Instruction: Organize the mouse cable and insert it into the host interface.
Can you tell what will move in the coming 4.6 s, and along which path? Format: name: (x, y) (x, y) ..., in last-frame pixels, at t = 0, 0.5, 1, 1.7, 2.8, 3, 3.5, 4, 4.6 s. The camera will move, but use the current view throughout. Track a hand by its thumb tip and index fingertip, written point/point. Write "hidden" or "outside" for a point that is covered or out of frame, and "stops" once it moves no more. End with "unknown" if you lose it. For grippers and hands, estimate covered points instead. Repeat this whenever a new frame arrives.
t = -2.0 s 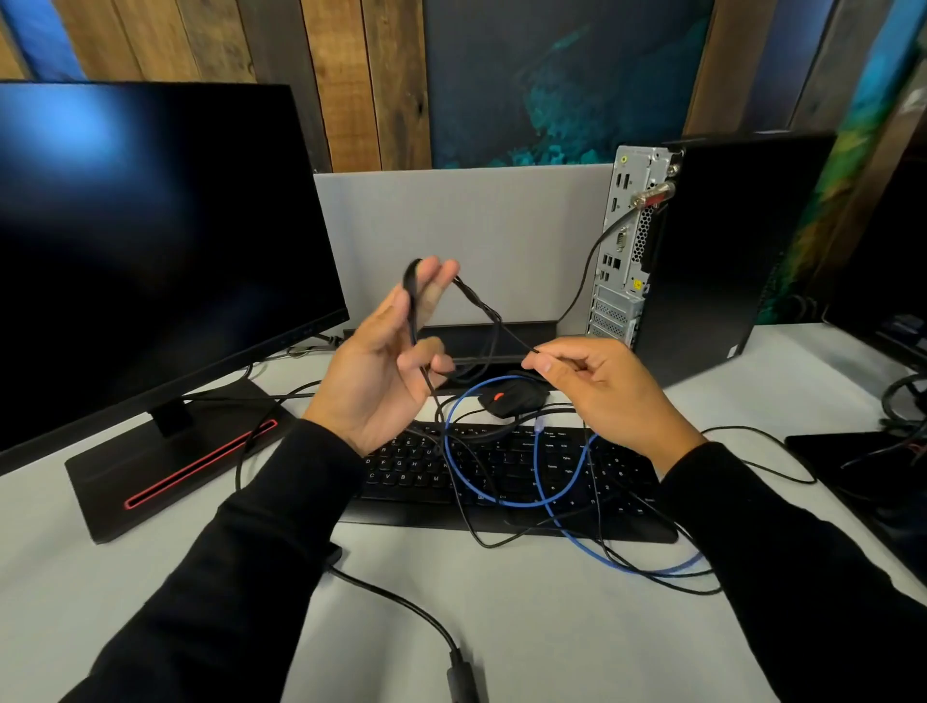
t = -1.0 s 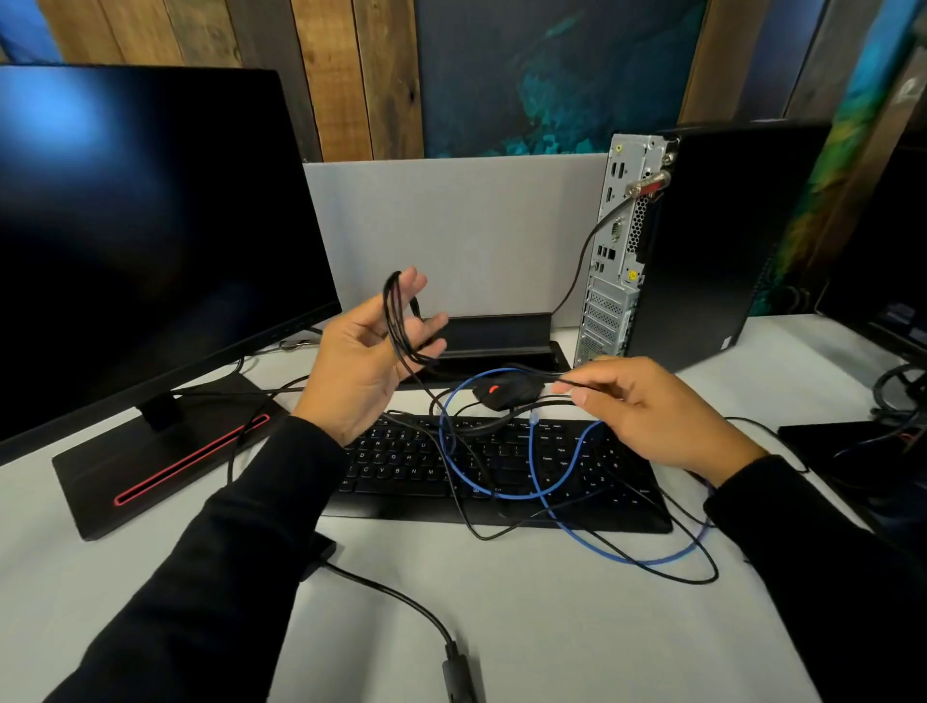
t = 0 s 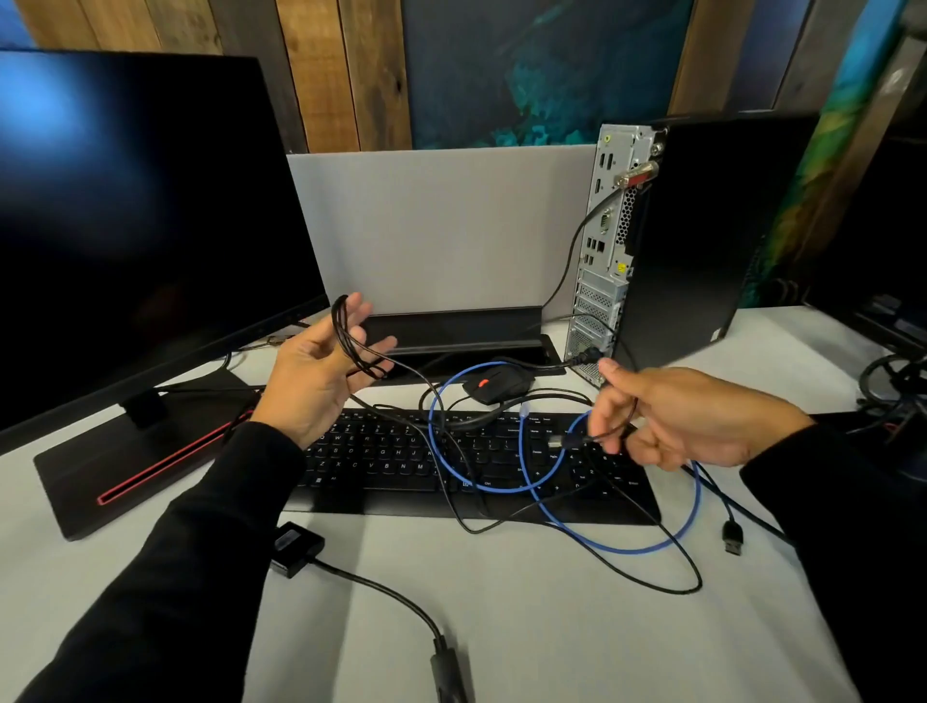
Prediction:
black mouse cable: (352, 344) (402, 326) (441, 345) (447, 347) (477, 365) (487, 357) (496, 373) (495, 354) (496, 419)
left hand: (366, 325)/(360, 298) (426, 319)/(431, 264) (466, 340)/(473, 283) (460, 339)/(456, 292) (463, 352)/(505, 342) (473, 349)/(505, 357) (470, 365)/(476, 391) (456, 348)/(472, 359) (463, 360)/(458, 385)
right hand: (598, 360)/(595, 432) (590, 262)/(525, 345) (488, 305)/(456, 323) (449, 344)/(441, 368) (553, 162)/(546, 167) (636, 120)/(623, 126) (666, 155)/(649, 158) (551, 262)/(555, 290) (601, 358)/(625, 370)

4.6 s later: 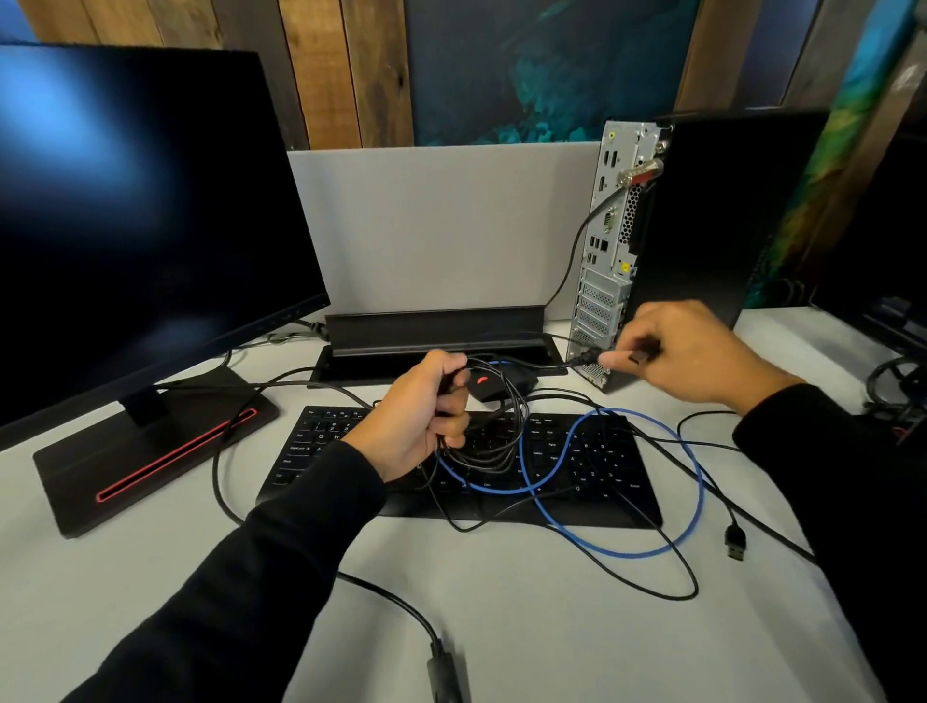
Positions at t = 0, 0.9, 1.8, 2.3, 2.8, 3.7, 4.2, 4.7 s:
black mouse cable: (495, 420) (513, 317) (570, 318) (604, 275) (611, 268) (542, 271) (553, 282) (570, 278)
left hand: (462, 361)/(457, 386) (475, 283)/(481, 320) (544, 326)/(564, 345) (600, 256)/(591, 290) (577, 245)/(578, 283) (509, 243)/(489, 277) (567, 246)/(576, 239) (567, 245)/(568, 264)
right hand: (602, 359)/(627, 372) (591, 283)/(585, 279) (589, 320)/(599, 335) (608, 285)/(608, 297) (625, 280)/(620, 307) (661, 257)/(631, 297) (584, 247)/(567, 248) (585, 235)/(593, 245)

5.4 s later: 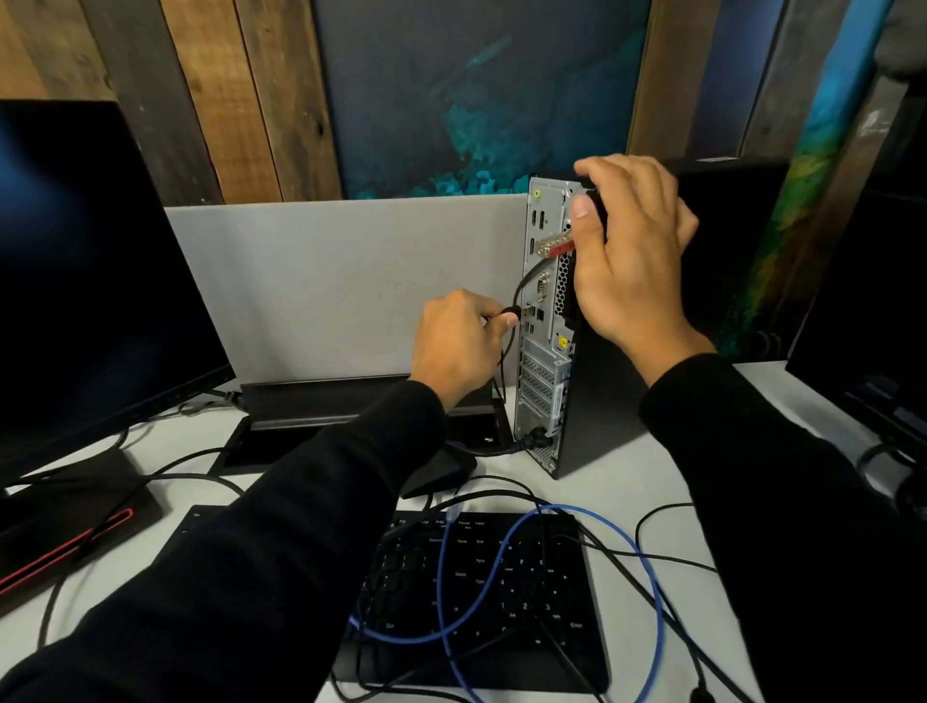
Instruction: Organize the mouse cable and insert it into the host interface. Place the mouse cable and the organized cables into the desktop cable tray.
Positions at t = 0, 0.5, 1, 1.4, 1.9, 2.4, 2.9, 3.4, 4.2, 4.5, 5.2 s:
black mouse cable: (504, 355) (510, 376) (394, 364) (360, 364) (384, 368) (397, 359) (417, 350) (457, 366) (459, 395) (454, 413) (433, 380)
black mouse with red wheel: (443, 471) (443, 471) (443, 471) (412, 474) (414, 469) (526, 453) (641, 465) (608, 489) (693, 539) stops
left hand: (512, 307)/(506, 327) (522, 305)/(502, 329) (377, 345)/(377, 371) (331, 332)/(316, 373) (356, 338)/(351, 373) (360, 347)/(373, 362) (390, 352)/(408, 361) (431, 378)/(434, 395) (437, 409)/(426, 426) (423, 424)/(413, 439) (417, 399)/(410, 420)
right hand: (587, 199)/(583, 170) (579, 208)/(579, 174) (526, 405)/(525, 378) (435, 472)/(438, 478) (430, 506)/(421, 460) (515, 438)/(512, 453) (633, 496)/(634, 446) (597, 529)/(598, 469) (576, 503)/(577, 458) (524, 501)/(536, 491) (532, 445)/(514, 427)

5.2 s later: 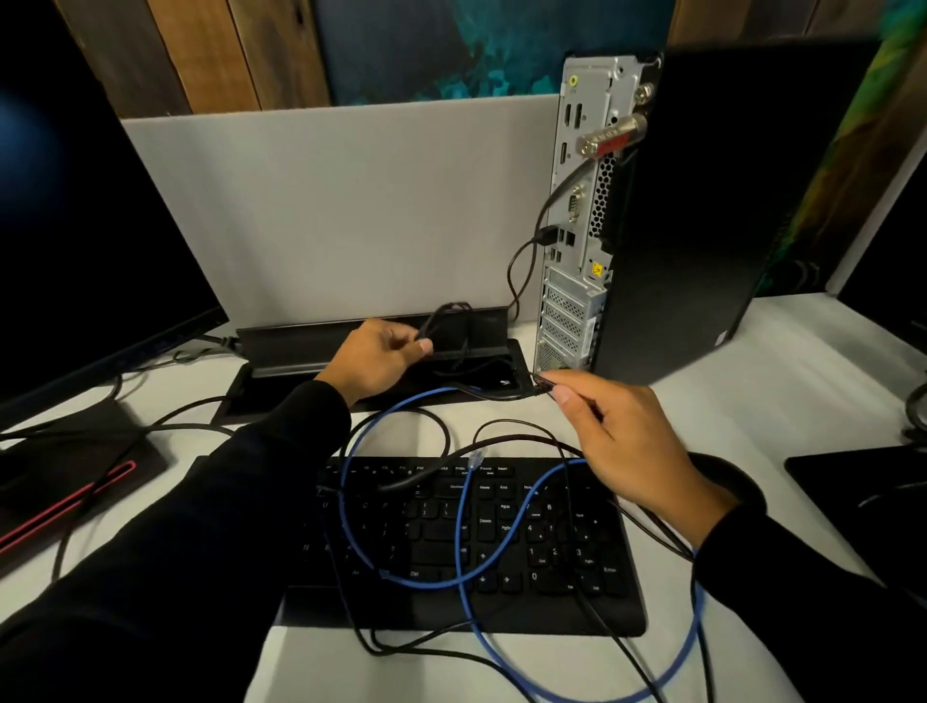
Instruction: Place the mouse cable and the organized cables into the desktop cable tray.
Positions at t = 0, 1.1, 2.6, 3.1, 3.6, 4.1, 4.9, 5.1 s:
black mouse cable: (446, 319) (458, 341) (492, 363) (483, 373) (498, 369) (488, 364) (488, 357) (508, 363)
left hand: (428, 341)/(421, 364) (434, 348)/(431, 365) (462, 374)/(461, 380) (446, 384)/(449, 386) (475, 374)/(482, 387) (466, 364)/(454, 383) (493, 369)/(487, 388) (509, 370)/(505, 391)
right hand: (559, 387)/(539, 368) (502, 349)/(517, 347) (553, 358)/(548, 362) (532, 391)/(526, 402) (543, 373)/(535, 380) (561, 374)/(536, 368) (573, 387)/(604, 419) (586, 392)/(598, 418)

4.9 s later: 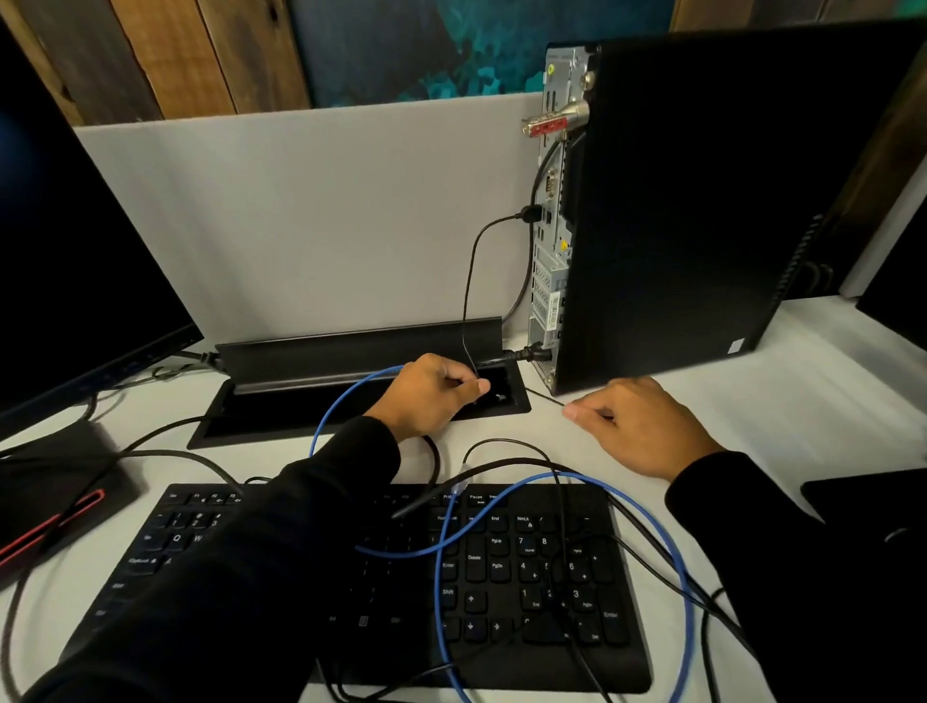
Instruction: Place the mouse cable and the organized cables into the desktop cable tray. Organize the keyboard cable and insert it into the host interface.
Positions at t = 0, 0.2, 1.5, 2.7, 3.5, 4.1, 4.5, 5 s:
black mouse cable: (478, 374) (503, 379) (509, 378) (450, 375) stops
black keyboard cable: (529, 623) (529, 623) (529, 623) (529, 623) (529, 623) (445, 631) (369, 419) (359, 395)
left hand: (486, 384)/(479, 404) (502, 385)/(499, 407) (503, 385)/(492, 394) (458, 457)/(470, 430) (399, 665)/(420, 601) (375, 609)/(364, 617) (228, 457)/(242, 509) (214, 449)/(243, 505)
right hand: (570, 404)/(604, 438) (584, 408)/(597, 436) (557, 435)/(555, 435) (567, 485)/(568, 482) (531, 484)/(548, 452) outside/(604, 664) (528, 510)/(518, 543) (489, 596)/(476, 523)

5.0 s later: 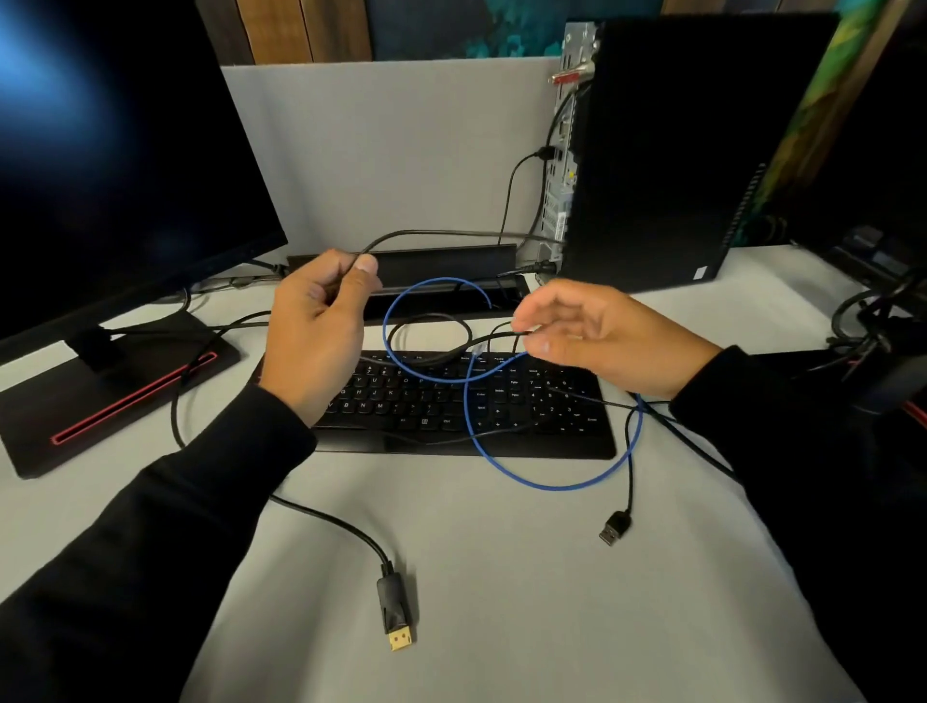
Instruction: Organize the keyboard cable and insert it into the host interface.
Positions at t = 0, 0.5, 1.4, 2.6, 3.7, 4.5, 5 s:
black keyboard cable: (449, 233) (466, 264) (439, 435) (476, 326) (457, 241) (493, 330) (487, 315)
left hand: (366, 257)/(383, 290) (415, 280)/(426, 304) (411, 265)/(407, 297) (467, 300)/(488, 325) (419, 258)/(457, 240) (477, 307)/(509, 314) (471, 309)/(488, 328)
right hand: (524, 350)/(514, 322) (601, 246)/(532, 298) (549, 315)/(593, 183) (472, 346)/(477, 361) (524, 306)/(493, 268) (471, 347)/(487, 317) (500, 274)/(509, 333)

